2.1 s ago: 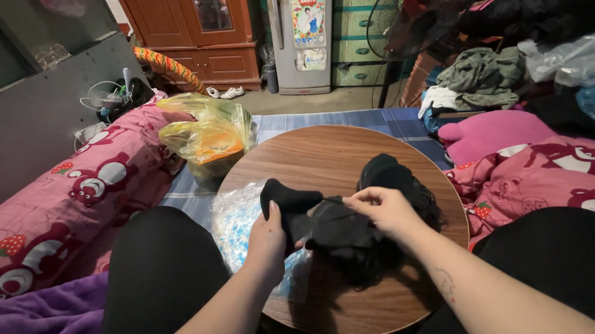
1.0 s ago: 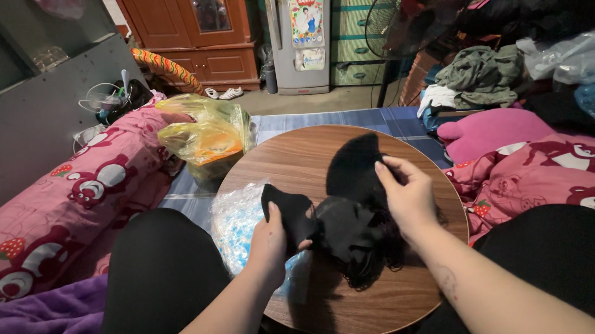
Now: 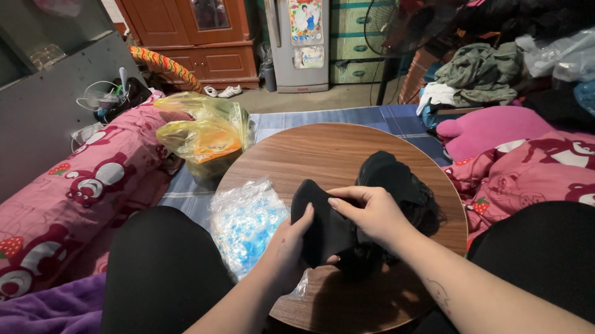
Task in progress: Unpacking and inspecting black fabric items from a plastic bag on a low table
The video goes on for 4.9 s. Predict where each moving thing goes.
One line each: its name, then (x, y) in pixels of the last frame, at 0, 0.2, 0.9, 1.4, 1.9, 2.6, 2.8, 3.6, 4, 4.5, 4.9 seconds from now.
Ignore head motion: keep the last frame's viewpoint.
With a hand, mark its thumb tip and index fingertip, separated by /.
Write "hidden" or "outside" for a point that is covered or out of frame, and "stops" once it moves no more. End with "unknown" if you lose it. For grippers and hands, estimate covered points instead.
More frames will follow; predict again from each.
stack of black face masks: (319, 223) (320, 223) (318, 222) (285, 206) (284, 208) (285, 209) (288, 211) (296, 219) (318, 221) stops
black face mask: hidden hidden hidden (336, 225) (336, 225) (345, 204) (356, 189) (319, 215) (322, 221) (321, 222) hidden
left hand: (315, 203)/(333, 213) (313, 204)/(330, 212) (306, 203)/(322, 221) (272, 194)/(289, 200) (266, 197)/(285, 202) (269, 196)/(287, 204) (271, 198)/(292, 204) (272, 194)/(320, 202) (300, 194)/(333, 207) (316, 206)/(330, 216) (313, 207)/(327, 214)
right hand: (331, 203)/(324, 196) (331, 203)/(326, 197) (329, 218)/(324, 203) (337, 225)/(349, 209) (344, 235)/(359, 216) (360, 197)/(366, 200) (366, 182)/(370, 180) (331, 199)/(327, 192) (328, 204)/(324, 197) (329, 204)/(327, 198) (330, 204)/(331, 191)

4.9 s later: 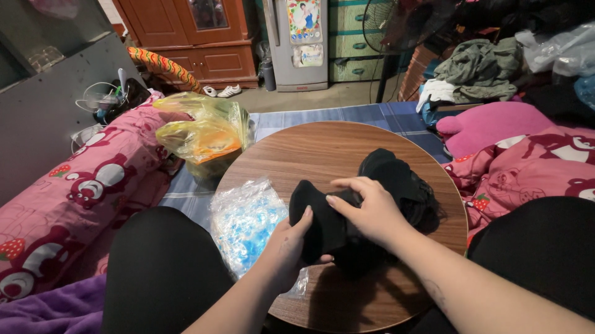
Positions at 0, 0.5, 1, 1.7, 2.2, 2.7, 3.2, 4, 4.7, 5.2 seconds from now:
stack of black face masks: (318, 221) (318, 222) (284, 205) (280, 209) (283, 211) (291, 212) (317, 220) (320, 226) (323, 237) (291, 200)
black face mask: hidden hidden (336, 224) (341, 222) (343, 195) (321, 211) (321, 219) hidden hidden hidden
left hand: (313, 206)/(327, 213) (313, 209)/(322, 226) (272, 200)/(286, 209) (268, 202)/(282, 209) (270, 202)/(287, 213) (279, 191)/(317, 204) (290, 190)/(332, 202) (319, 206)/(334, 222) (317, 213)/(324, 240) (264, 186)/(292, 196)
right hand: (330, 202)/(330, 190) (326, 220)/(318, 199) (334, 223)/(344, 205) (346, 231)/(364, 203) (360, 182)/(359, 178) (337, 196)/(331, 188) (333, 202)/(324, 196) (325, 209)/(318, 196) (319, 215)/(310, 197) (333, 198)/(332, 197)

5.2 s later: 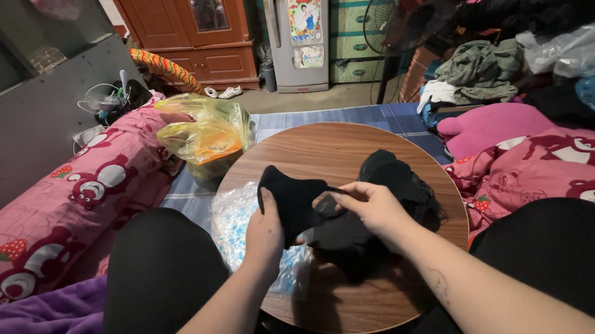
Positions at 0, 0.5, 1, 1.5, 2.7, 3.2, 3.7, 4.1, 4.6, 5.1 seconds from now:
stack of black face masks: (292, 201) (277, 204) (283, 206) (284, 208) (317, 221) (318, 223) (321, 230) (323, 236) (294, 200) (279, 200)
black face mask: hidden (335, 225) (342, 222) (348, 188) (321, 220) hidden hidden hidden hidden hidden
left hand: (265, 187)/(292, 197) (250, 194)/(270, 198) (257, 193)/(279, 202) (259, 194)/(284, 209) (301, 193)/(336, 212) (315, 207)/(328, 217) (325, 221)/(328, 231) (324, 218)/(328, 235) (284, 192)/(295, 203) (270, 193)/(284, 200)
right hand: (334, 200)/(333, 198) (335, 238)/(354, 209) (352, 216)/(363, 216) (363, 175)/(365, 173) (328, 200)/(327, 200) (327, 205)/(325, 186) (319, 211)/(312, 179) (319, 216)/(309, 190) (332, 211)/(334, 201) (338, 244)/(355, 209)

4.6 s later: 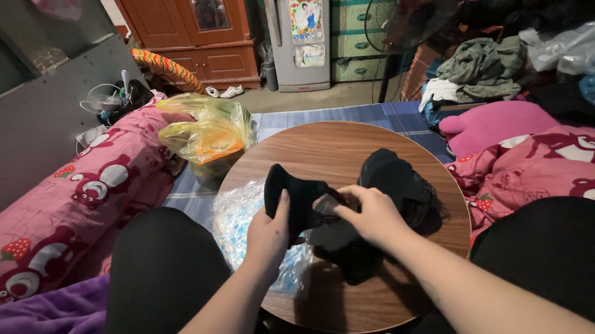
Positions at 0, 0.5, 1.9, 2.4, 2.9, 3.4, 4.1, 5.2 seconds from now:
stack of black face masks: (295, 199) (280, 200) (294, 213) (312, 224) (323, 222) (323, 229) (322, 227) (282, 201)
black face mask: hidden (337, 225) (332, 200) (325, 218) (326, 222) hidden hidden hidden
left hand: (285, 192)/(296, 202) (270, 193)/(284, 200) (282, 194)/(310, 207) (276, 196)/(324, 208) (321, 206)/(333, 216) (326, 212)/(333, 225) (316, 209)/(322, 231) (265, 191)/(282, 199)
right hand: (333, 210)/(335, 201) (340, 244)/(356, 208) (345, 178)/(341, 167) (329, 198)/(325, 191) (328, 201)/(325, 195) (324, 207)/(323, 188) (319, 218)/(321, 181) (341, 243)/(359, 205)

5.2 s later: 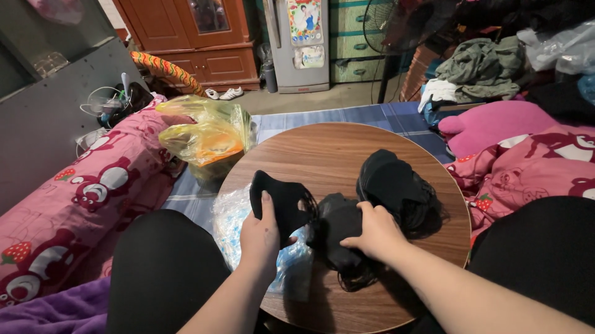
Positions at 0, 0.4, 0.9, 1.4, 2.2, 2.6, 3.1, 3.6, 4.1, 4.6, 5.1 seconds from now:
stack of black face masks: (282, 202) (284, 203) (285, 203) (286, 206) (293, 213) (314, 221) (320, 222) (324, 231) (324, 235) (291, 201) (278, 205)
black face mask: (340, 228) (340, 228) (346, 226) (343, 192) (322, 211) (320, 218) hidden hidden hidden hidden hidden
left hand: (265, 193)/(282, 201) (269, 194)/(286, 202) (270, 195)/(285, 204) (270, 195)/(285, 205) (279, 193)/(318, 199) (284, 192)/(327, 202) (317, 209)/(328, 223) (326, 221)/(327, 241) (323, 216)/(324, 243) (272, 191)/(290, 201) (259, 194)/(275, 204)
right hand: (342, 244)/(359, 206) (348, 240)/(361, 209) (357, 223)/(365, 209) (360, 180)/(360, 178) (336, 193)/(334, 186) (330, 201)/(328, 195) (330, 196)/(331, 185) (320, 212)/(313, 181) (318, 218)/(311, 193) (328, 210)/(330, 206) (329, 243)/(358, 213)

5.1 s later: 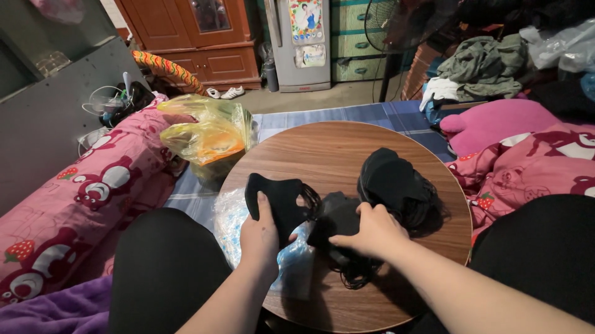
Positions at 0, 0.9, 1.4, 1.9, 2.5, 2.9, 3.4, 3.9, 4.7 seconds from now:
stack of black face masks: (279, 203) (280, 205) (282, 207) (293, 209) (323, 222) (323, 223) (320, 229) (300, 203) (307, 200)
black face mask: (338, 224) (346, 226) (340, 190) (322, 209) (326, 221) hidden hidden hidden hidden
left hand: (260, 192)/(276, 202) (262, 193)/(279, 203) (264, 193)/(283, 206) (284, 192)/(323, 205) (297, 195)/(330, 210) (321, 210)/(332, 222) (318, 209)/(331, 226) (286, 192)/(301, 201) (286, 185)/(318, 196)
right hand: (329, 241)/(359, 211) (357, 221)/(364, 222) (356, 182)/(360, 170) (335, 192)/(327, 180) (331, 204)/(325, 195) (330, 198)/(329, 188) (325, 215)/(316, 200) (341, 209)/(345, 206) (318, 214)/(306, 246)

